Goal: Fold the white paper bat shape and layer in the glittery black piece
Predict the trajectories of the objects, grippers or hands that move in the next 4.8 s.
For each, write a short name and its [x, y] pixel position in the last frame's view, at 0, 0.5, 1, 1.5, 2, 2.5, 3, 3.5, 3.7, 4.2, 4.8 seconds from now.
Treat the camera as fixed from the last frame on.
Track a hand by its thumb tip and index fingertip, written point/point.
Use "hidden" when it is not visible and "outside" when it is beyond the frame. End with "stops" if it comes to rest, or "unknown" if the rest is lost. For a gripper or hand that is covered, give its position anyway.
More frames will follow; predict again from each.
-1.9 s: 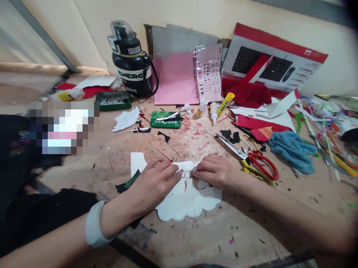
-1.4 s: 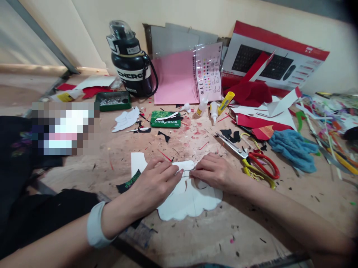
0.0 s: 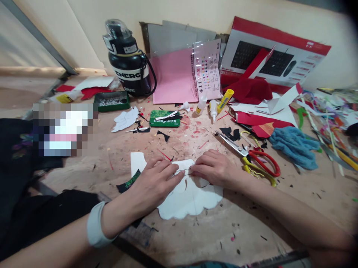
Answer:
right hand: [194, 173]/[192, 171] [193, 172]/[192, 171] [193, 171]/[192, 171] [194, 171]/[193, 171] [193, 173]/[192, 171] [193, 173]/[191, 172] [202, 208]/[193, 193] [201, 248]/[184, 199] unknown

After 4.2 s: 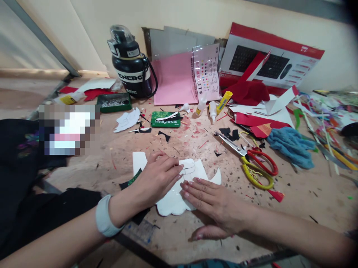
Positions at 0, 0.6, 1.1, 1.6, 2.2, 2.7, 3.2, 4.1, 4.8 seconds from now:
left hand: [181, 174]/[184, 171] [181, 174]/[185, 171] [180, 176]/[184, 172] [181, 176]/[184, 170] [183, 177]/[184, 171] [183, 177]/[183, 172] [157, 181]/[161, 168] [167, 194]/[168, 170] [173, 196]/[174, 177]
right hand: [198, 241]/[183, 195] [196, 240]/[182, 195] [196, 238]/[182, 195] [195, 235]/[182, 195] [190, 210]/[186, 172] [185, 206]/[184, 175] stops

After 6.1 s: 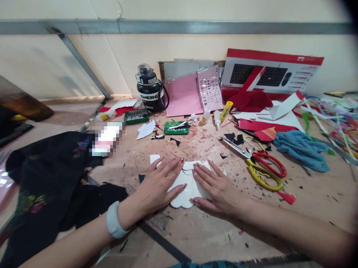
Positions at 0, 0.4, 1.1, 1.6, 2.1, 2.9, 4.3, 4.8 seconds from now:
left hand: [183, 185]/[185, 167] [186, 175]/[189, 168] [186, 174]/[187, 168] [185, 173]/[187, 168] [184, 173]/[188, 168] [191, 188]/[193, 173] [208, 226]/[197, 197] [206, 226]/[197, 196]

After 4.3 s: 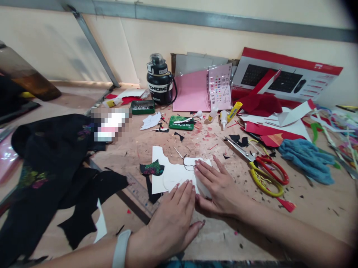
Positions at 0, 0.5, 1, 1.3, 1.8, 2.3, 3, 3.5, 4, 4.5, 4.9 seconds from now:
left hand: [204, 222]/[196, 193] [202, 221]/[196, 191] [202, 221]/[196, 191] [201, 221]/[196, 191] [202, 221]/[195, 192] [201, 219]/[196, 190] [196, 217]/[195, 190] [197, 217]/[196, 189] [198, 219]/[196, 190] [205, 230]/[196, 196] [207, 234]/[197, 198]
right hand: [197, 194]/[193, 171] [197, 195]/[193, 172] [198, 195]/[193, 171] [198, 192]/[194, 170] [198, 187]/[194, 168] [213, 169]/[210, 157] [276, 135]/[287, 151] [275, 136]/[286, 150] [250, 146]/[249, 149] [211, 210]/[201, 181] [212, 205]/[203, 190]

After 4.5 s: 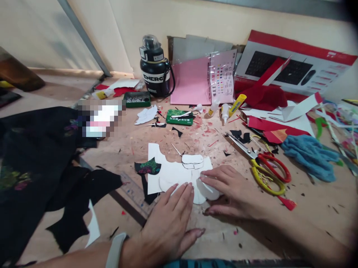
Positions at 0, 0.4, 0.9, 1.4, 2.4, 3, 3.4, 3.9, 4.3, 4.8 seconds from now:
left hand: [203, 231]/[194, 195] [205, 236]/[195, 198] [204, 234]/[195, 199] [205, 231]/[195, 198] [203, 226]/[195, 197] [204, 226]/[196, 191] [202, 224]/[196, 192] [198, 218]/[196, 191] [192, 190]/[192, 164] [192, 195]/[192, 166]
right hand: [210, 211]/[200, 180] [211, 206]/[202, 189] [212, 205]/[203, 190] [198, 167]/[188, 159] [202, 181]/[189, 169] [205, 178]/[192, 164] [206, 191]/[195, 176] [203, 207]/[195, 187] stops

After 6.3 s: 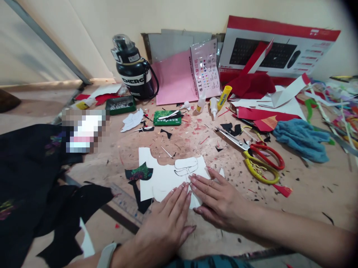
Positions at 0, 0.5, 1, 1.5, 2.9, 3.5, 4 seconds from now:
left hand: [196, 225]/[190, 198] [199, 237]/[191, 199] [198, 241]/[192, 198] [199, 242]/[192, 199] stops
right hand: [199, 208]/[191, 191] [202, 177]/[195, 175] [198, 171]/[194, 170] stops

